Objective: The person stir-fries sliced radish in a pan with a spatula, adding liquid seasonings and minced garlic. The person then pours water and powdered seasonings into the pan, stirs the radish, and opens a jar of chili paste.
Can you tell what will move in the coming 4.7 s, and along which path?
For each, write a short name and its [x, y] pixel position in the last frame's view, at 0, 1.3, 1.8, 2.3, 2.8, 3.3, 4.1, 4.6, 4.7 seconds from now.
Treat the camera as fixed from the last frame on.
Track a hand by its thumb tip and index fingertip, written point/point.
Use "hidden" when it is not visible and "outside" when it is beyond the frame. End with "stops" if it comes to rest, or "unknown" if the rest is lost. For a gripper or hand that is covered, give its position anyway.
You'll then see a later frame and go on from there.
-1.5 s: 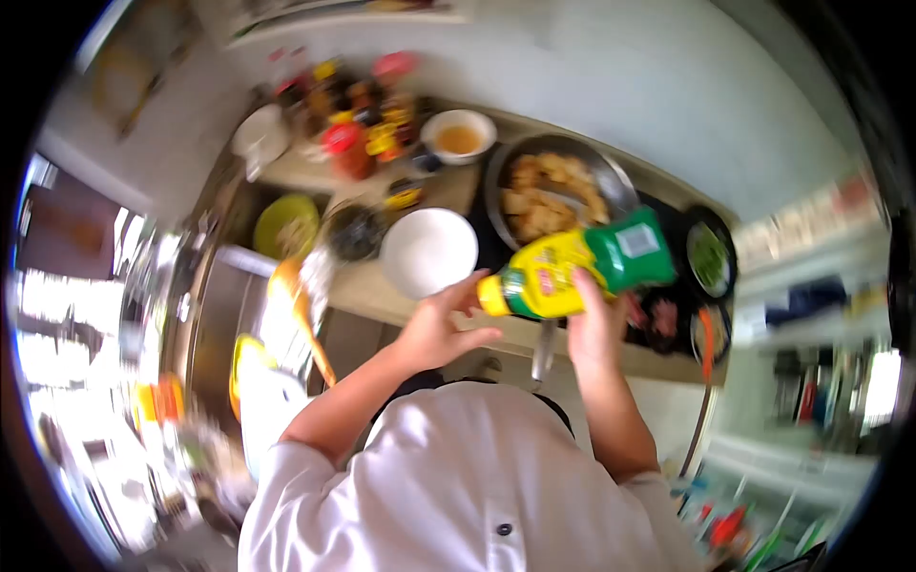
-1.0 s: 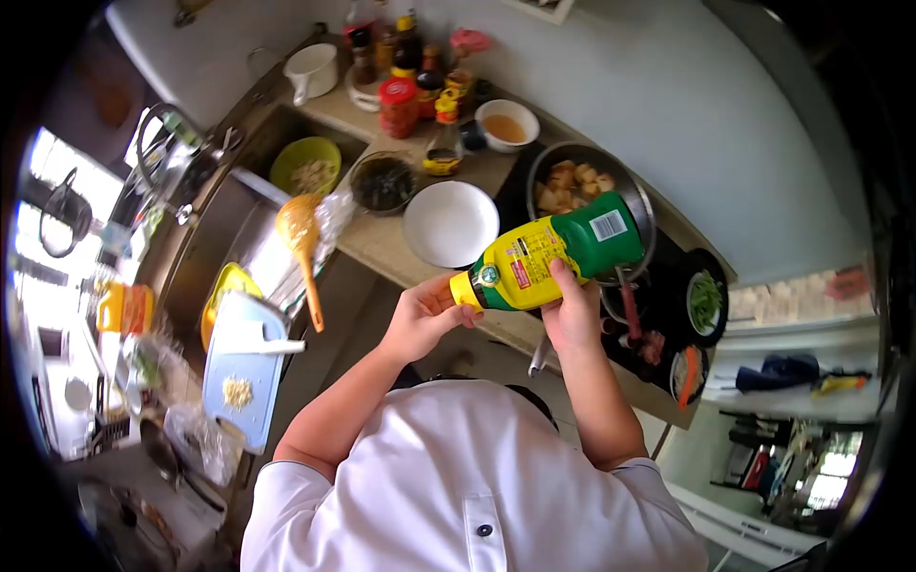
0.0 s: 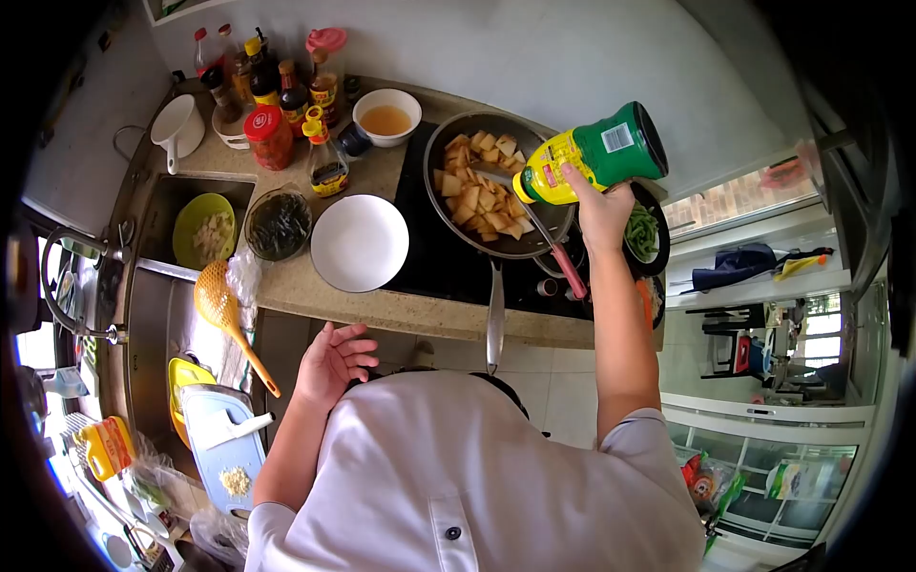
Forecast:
green and yellow sauce bottle: [590, 157] [584, 150] [605, 175] [495, 200] [176, 102] [224, 94] stops
left hand: [326, 323]/[363, 330] [322, 312]/[362, 317] [425, 234]/[425, 213] [386, 255]/[403, 234] [217, 130]/[178, 112] [249, 117]/[220, 106] [257, 413]/[254, 408] [255, 500]/[246, 501] [258, 494]/[248, 494]
right hand: [566, 169]/[583, 153] [564, 160]/[573, 150] [607, 179]/[613, 157] [461, 228]/[487, 183] [302, 196]/[324, 121] [545, 288]/[564, 278] [327, 434]/[310, 411] [258, 432]/[237, 423] [256, 446]/[243, 437]

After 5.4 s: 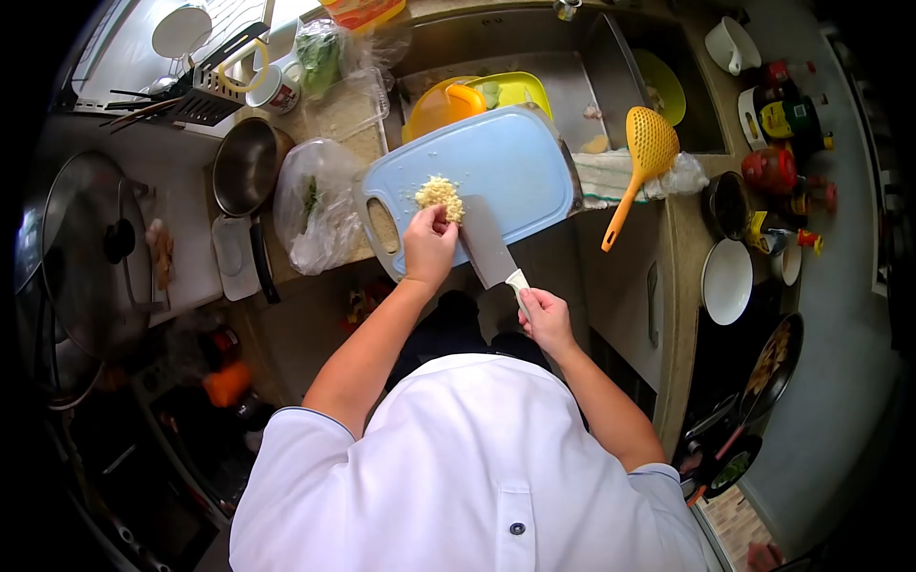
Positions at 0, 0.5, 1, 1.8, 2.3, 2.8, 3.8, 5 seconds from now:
cleaver with white handle: [492, 252] [496, 253] [501, 259] [505, 255] [650, 289] [789, 445] [773, 446] [515, 258]
portion of minced garlic: [445, 202] [459, 209] [465, 214] [474, 211] [634, 219] [805, 408] hidden hidden
left hand: [452, 223]/[444, 208] [465, 227]/[458, 207] [466, 227]/[456, 203] [451, 211]/[454, 201] [437, 224]/[433, 220] [535, 203]/[525, 199] [781, 396]/[784, 393] [449, 227]/[436, 214]
right hand: [524, 289]/[519, 309] [527, 289]/[522, 307] [535, 294]/[527, 310] [542, 291]/[532, 306] [649, 342]/[626, 349] [756, 460]/[746, 458] [744, 456]/[730, 457] [543, 296]/[542, 318]

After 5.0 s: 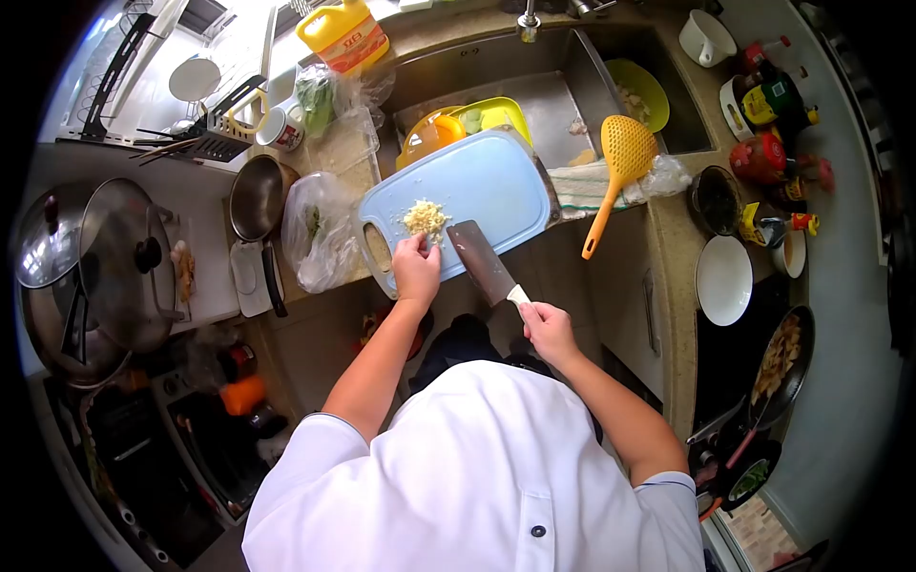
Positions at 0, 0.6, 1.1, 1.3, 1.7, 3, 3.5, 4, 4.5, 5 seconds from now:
cleaver with white handle: [487, 267] [463, 268] [492, 270] [603, 287] [759, 415] [473, 189] [498, 153] stops
metal spatula with red handle: [754, 422] [754, 422] [754, 422] [754, 422] [754, 422] [754, 422] [766, 408] [794, 450] [790, 405] [789, 448]
portion of minced garlic: [425, 219] [426, 222] [461, 229] [611, 234] [797, 391] hidden hidden hidden hidden hidden
left hand: [436, 246]/[424, 235] [425, 245]/[419, 236] [437, 229]/[435, 218] [633, 264]/[623, 203] [786, 392]/[810, 350] [429, 224]/[417, 235] [779, 344]/[777, 332] [787, 369]/[787, 363] [777, 355]/[781, 349] [779, 357]/[781, 352]
right hand: [522, 305]/[525, 327] [496, 303]/[498, 320] [537, 310]/[528, 325] [642, 357]/[621, 364] [746, 460]/[732, 458] [505, 248]/[515, 237] [742, 446]/[755, 445] [783, 477]/[780, 478] [778, 440]/[775, 441] [789, 471]/[784, 489]

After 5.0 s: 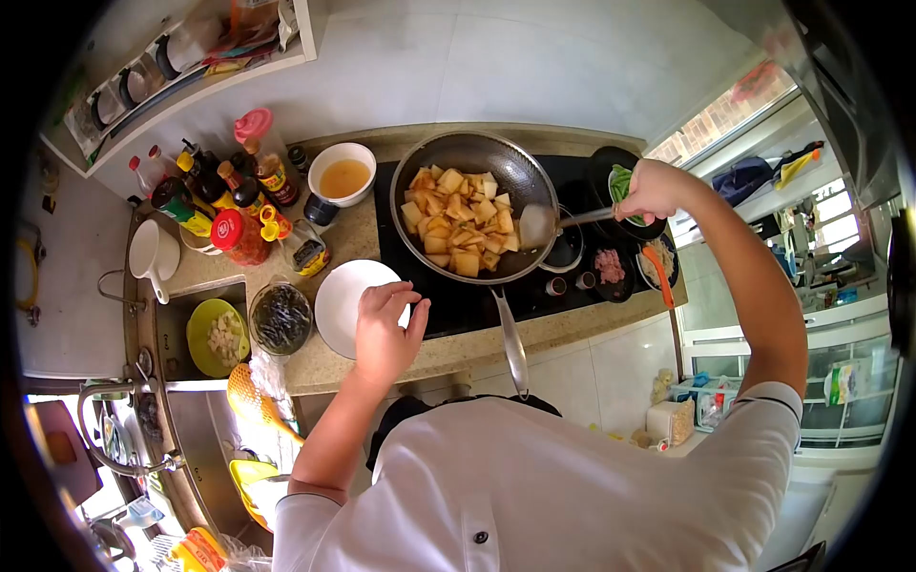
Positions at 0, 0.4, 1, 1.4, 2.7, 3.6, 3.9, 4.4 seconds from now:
metal spatula with red handle: [580, 219] [513, 231] [573, 256] [544, 216] [537, 195] [549, 234] [519, 218] [569, 249]
left hand: [421, 303]/[415, 301] [420, 302]/[411, 298] [451, 241]/[442, 240] [443, 226]/[443, 226] [438, 296]/[430, 287] [421, 319]/[414, 311] [427, 322]/[418, 313] [438, 319]/[431, 311]
right hand: [618, 213]/[644, 218] [546, 239]/[545, 250] [625, 290]/[614, 269] [576, 259]/[570, 236] [569, 210]/[577, 236] [595, 232]/[603, 249] [550, 228]/[550, 248] [631, 286]/[623, 260]

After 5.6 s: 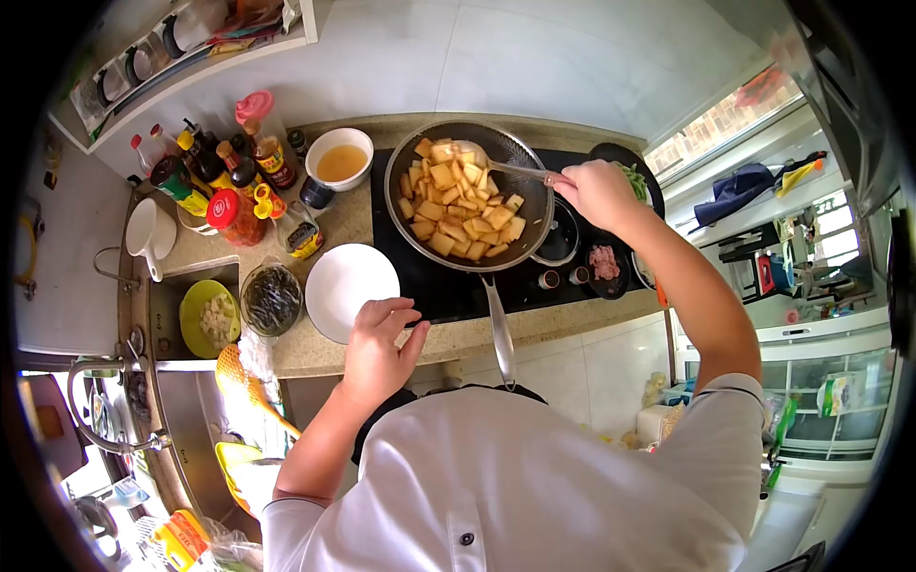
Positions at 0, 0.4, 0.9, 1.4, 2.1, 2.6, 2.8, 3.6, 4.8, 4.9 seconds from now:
metal spatula with red handle: [515, 170] [580, 194] [530, 190] [500, 180] [518, 194] [528, 158] [504, 173] [502, 201] [500, 201] [505, 192]
right hand: [555, 186]/[571, 188] [614, 180]/[640, 176] [585, 189]/[601, 209] [553, 184]/[548, 200] [557, 206]/[576, 216] [574, 179]/[579, 176] [567, 200]/[567, 186] [538, 221]/[545, 228] [536, 220]/[547, 233] [537, 216]/[545, 220]

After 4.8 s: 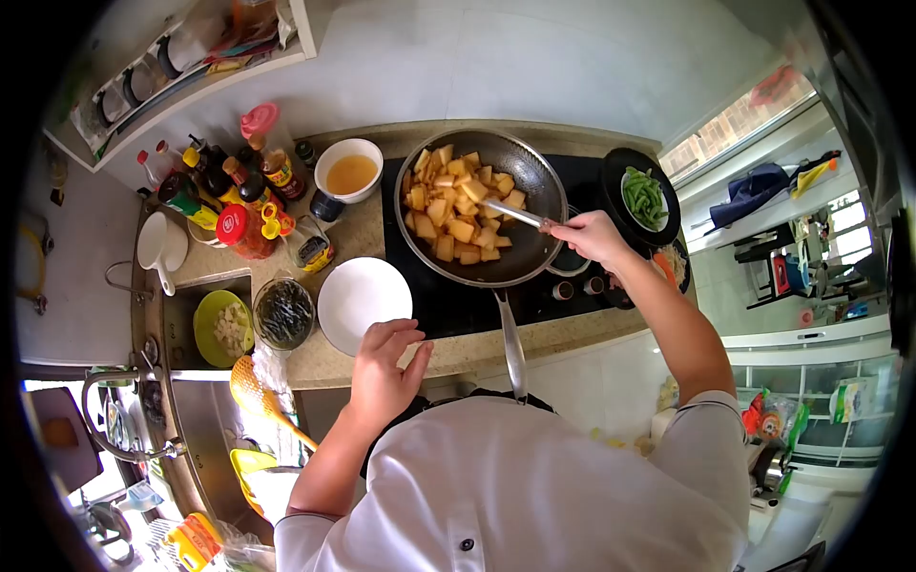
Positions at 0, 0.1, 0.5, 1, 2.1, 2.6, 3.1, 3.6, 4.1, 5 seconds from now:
metal spatula with red handle: [512, 213] [517, 204] [540, 252] [535, 226] [586, 205] [545, 184] [514, 241] [536, 271] [532, 207] [516, 195]
left hand: [425, 347]/[418, 338] [431, 345]/[426, 335] [448, 342]/[442, 332] [449, 345]/[445, 334] [428, 348]/[423, 340] [429, 347]/[424, 339] [384, 277]/[394, 288] [458, 203]/[455, 203] [423, 223]/[414, 220] [424, 332]/[416, 325]
right hand: [550, 233]/[561, 246] [550, 229]/[559, 232] [610, 289]/[604, 273] [586, 265]/[583, 249] [625, 206]/[642, 206] [601, 195]/[608, 192] [574, 245]/[566, 230] [586, 288]/[581, 282] [559, 234]/[570, 263] [566, 203]/[565, 202]

